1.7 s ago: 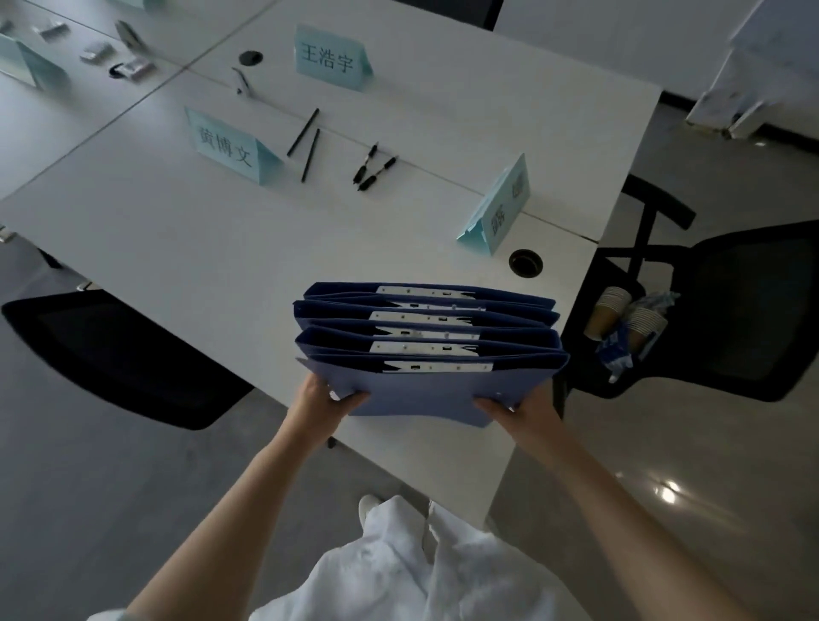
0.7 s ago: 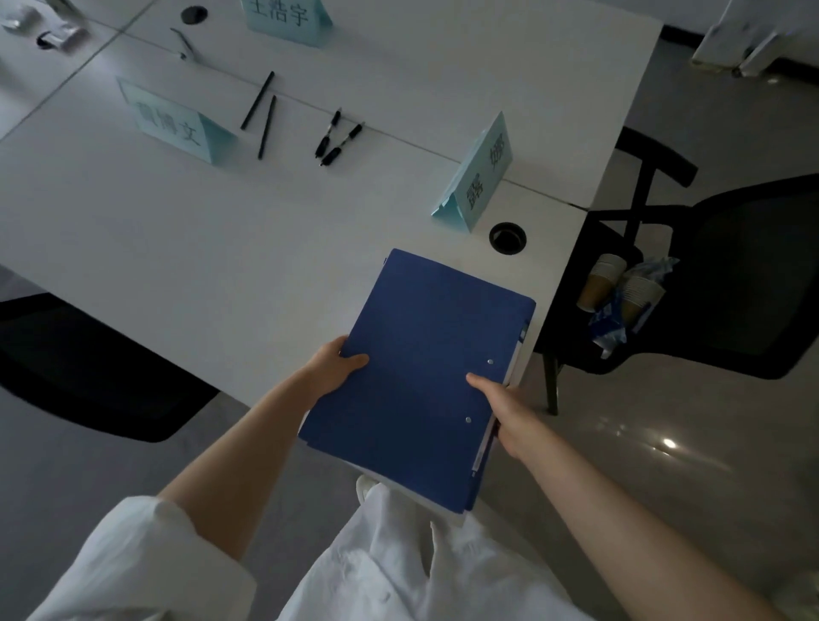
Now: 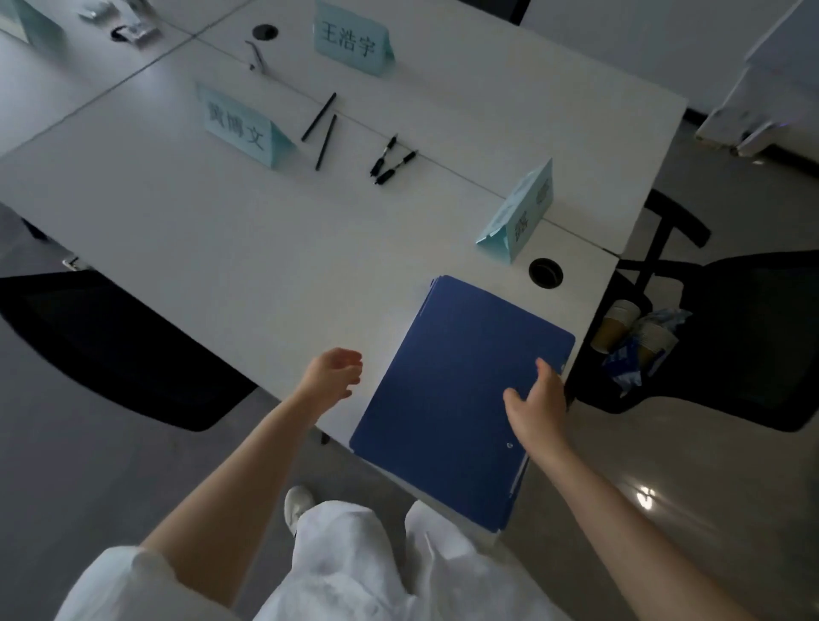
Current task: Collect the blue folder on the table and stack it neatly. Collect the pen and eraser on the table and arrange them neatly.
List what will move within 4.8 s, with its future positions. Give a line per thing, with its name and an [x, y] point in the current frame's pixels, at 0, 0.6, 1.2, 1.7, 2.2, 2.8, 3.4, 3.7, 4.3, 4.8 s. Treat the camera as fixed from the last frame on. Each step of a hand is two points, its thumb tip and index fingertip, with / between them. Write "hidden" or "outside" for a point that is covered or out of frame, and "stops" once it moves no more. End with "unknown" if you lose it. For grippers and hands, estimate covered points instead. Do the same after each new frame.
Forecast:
black pen: [384, 155] [384, 155] [384, 155] [384, 155] [372, 139] [314, 107] [288, 93] [120, 132] outside outside
black pen: [395, 168] [395, 168] [395, 168] [395, 168] [402, 170] [338, 129] [327, 139] [185, 144] outside outside
dark green pencil: [319, 116] [319, 116] [319, 116] [319, 116] [319, 116] [321, 116] [291, 87] [125, 122] outside outside
dark green pencil: [325, 142] [325, 142] [325, 142] [325, 142] [325, 142] [328, 145] [320, 149] [175, 163] outside outside
left hand: [354, 372]/[359, 364] [194, 341]/[205, 332] [269, 200]/[276, 197] [371, 147]/[369, 146] [367, 147]/[359, 148] [317, 122]/[307, 123] [284, 103]/[283, 120] [123, 152]/[124, 162] outside outside
right hand: [511, 387]/[540, 358] [310, 375]/[326, 355] [360, 208]/[366, 206] [410, 159]/[409, 170] [402, 155]/[409, 168] [330, 136]/[341, 143] [319, 134]/[318, 147] [169, 150]/[179, 161] outside outside

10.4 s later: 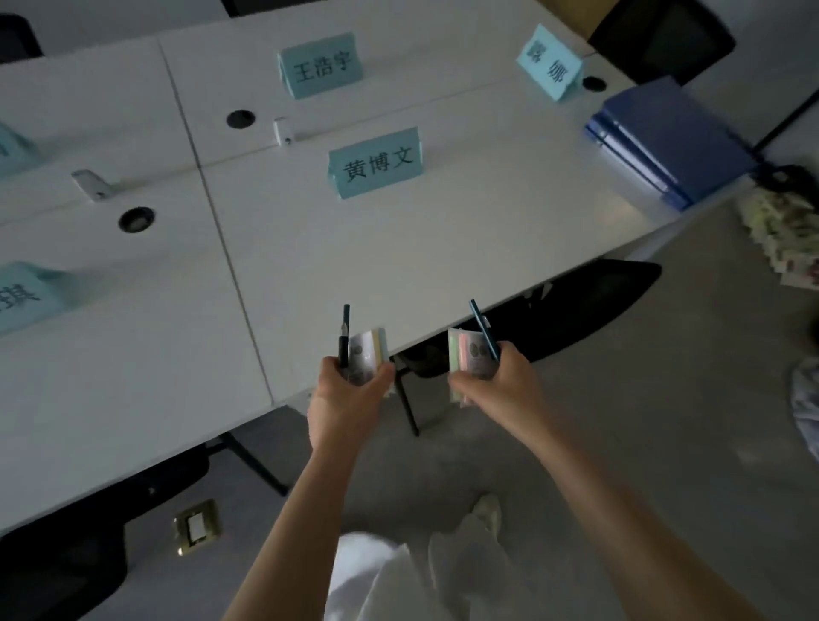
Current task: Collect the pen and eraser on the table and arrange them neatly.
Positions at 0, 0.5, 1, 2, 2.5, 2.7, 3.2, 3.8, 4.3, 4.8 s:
black pen: [343, 350] [537, 299] [561, 203] [570, 188] [576, 170] [607, 164] [627, 173] [634, 178] stops
black pen: [459, 323] [651, 300] [652, 197] [592, 179] [620, 176] [630, 179] [628, 174] [634, 179] stops
dark green pencil: [346, 327] [537, 282] [559, 191] [559, 184] [564, 169] [600, 176] [615, 179] stops
dark green pencil: [484, 329] [645, 292] [646, 188] [585, 176] [612, 167] [623, 169] [639, 192] stops
wrapped yellow eraser: [363, 356] [542, 311] [565, 217] [564, 200] [581, 195] stops
wrapped pink eraser: [475, 355] [647, 308] [650, 197] [597, 176] [606, 182] stops
wrapped blue eraser: [381, 351] [572, 303] [590, 205] [586, 185] [603, 177] hidden hidden hidden hidden hidden
wrapped green eraser: [454, 356] [631, 308] [637, 199] [592, 179] hidden hidden hidden hidden hidden hidden
left hand: [389, 363]/[356, 369] [585, 310]/[538, 313] [599, 208]/[566, 215] [598, 178]/[566, 202] [596, 171]/[580, 181] [616, 169]/[615, 170] [633, 175]/[614, 180] [645, 181]/[648, 173] [724, 146]/[719, 141] [746, 100]/[734, 100]
right hand: [453, 377]/[478, 363] [636, 322]/[646, 318] [641, 204]/[652, 203] [598, 178]/[606, 179] [635, 164]/[630, 171] [643, 159]/[634, 160] [656, 154]/[634, 156] [688, 138]/[675, 143] [745, 120]/[732, 121] [745, 71]/[734, 72]

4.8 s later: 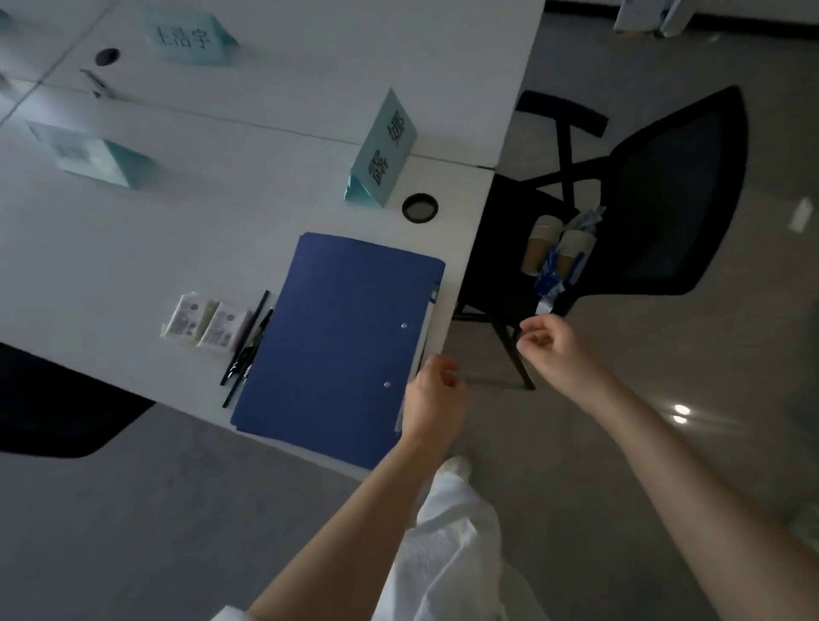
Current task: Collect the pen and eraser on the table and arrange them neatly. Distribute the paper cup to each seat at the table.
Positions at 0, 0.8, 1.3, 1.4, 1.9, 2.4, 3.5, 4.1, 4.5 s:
stack of paper cups: [541, 245] [541, 245] [543, 236] [540, 240] [534, 228] [579, 168] [543, 344] [511, 280] [478, 340]
brown paper cup: hidden hidden hidden hidden hidden hidden [560, 191] [475, 153] [512, 131]
left hand: [454, 379]/[459, 364] [542, 232]/[523, 229] [541, 246]/[519, 247] [549, 242]/[519, 252] [546, 240]/[514, 230] [611, 174]/[550, 156] [585, 330]/[505, 325] [548, 267]/[469, 258] [520, 321]/[438, 333]
right hand: [520, 339]/[519, 327] [560, 187]/[552, 186] [556, 210]/[554, 211] [552, 215]/[552, 221] [542, 215]/[534, 213] [574, 143]/[578, 156] [531, 200]/[535, 202] [465, 182]/[466, 177] [444, 279]/[430, 284]

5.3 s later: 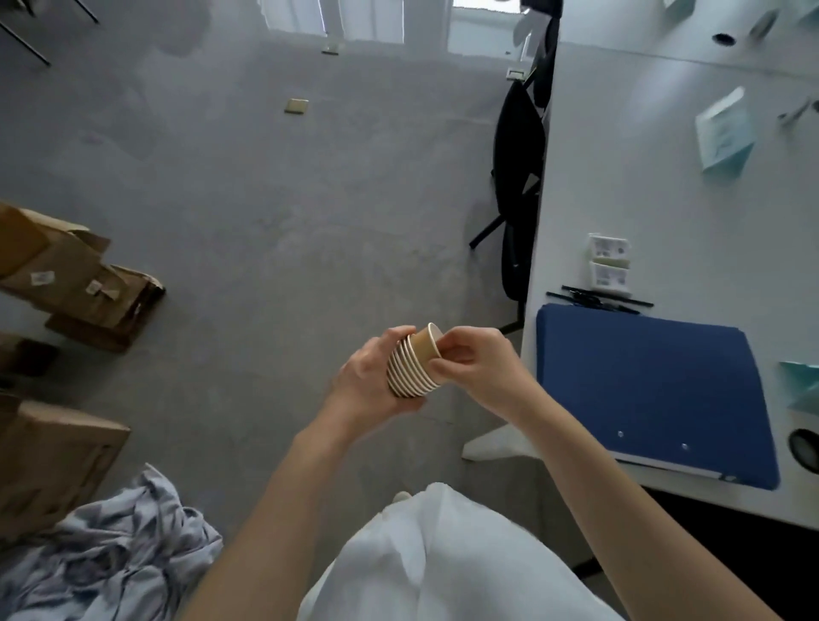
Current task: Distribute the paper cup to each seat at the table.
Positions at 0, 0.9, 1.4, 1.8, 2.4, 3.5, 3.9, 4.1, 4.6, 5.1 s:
stack of paper cups: [409, 368] [412, 131] [484, 42] [523, 25] [541, 23] outside outside outside outside outside
brown paper cup: [427, 343] [471, 73] [567, 49] [609, 85] [628, 52] hidden hidden hidden hidden hidden
left hand: [426, 402]/[416, 332] [428, 146]/[415, 108] [493, 51]/[497, 25] [530, 34]/[534, 3] [547, 32]/[548, 16] outside outside outside outside outside
right hand: [432, 366]/[431, 355] [491, 113]/[491, 101] [572, 78]/[571, 78] [606, 113]/[603, 111] [588, 25]/[588, 29] outside outside outside outside outside

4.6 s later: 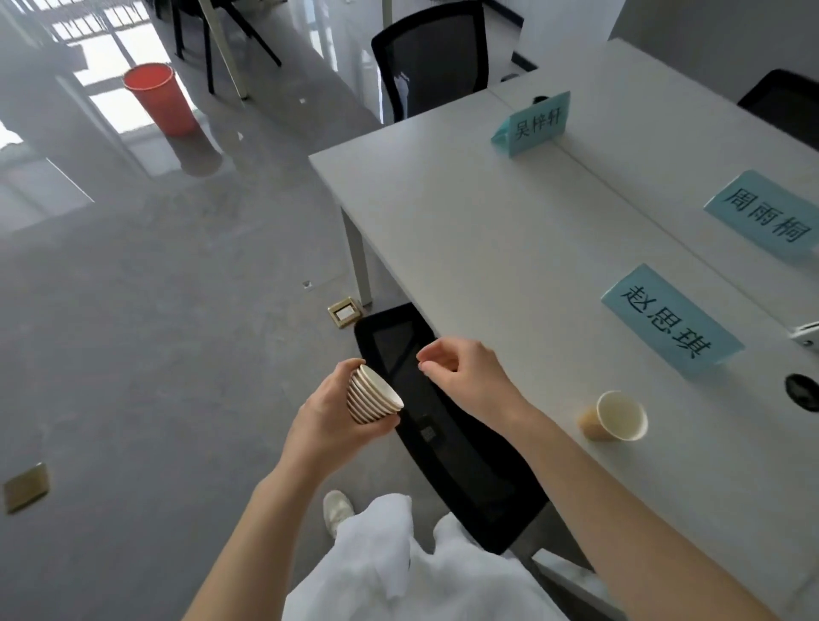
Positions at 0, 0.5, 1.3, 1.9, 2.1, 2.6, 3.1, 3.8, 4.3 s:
stack of paper cups: [370, 396] [235, 322] [219, 104] [246, 20] [276, 6] outside outside outside outside
brown paper cup: hidden hidden [264, 114] [322, 70] [349, 72] [460, 83] [470, 93] stops
left hand: [398, 421]/[369, 368] [254, 348]/[245, 305] [231, 115]/[225, 97] [251, 33]/[256, 13] [279, 16]/outside [351, 6]/outside outside outside outside
right hand: [423, 364]/[417, 358] [235, 318]/[234, 318] [268, 86]/[265, 88] [310, 46]/[314, 48] [336, 47]/[339, 50] [446, 59]/[445, 63] [458, 64]/[470, 65] outside outside

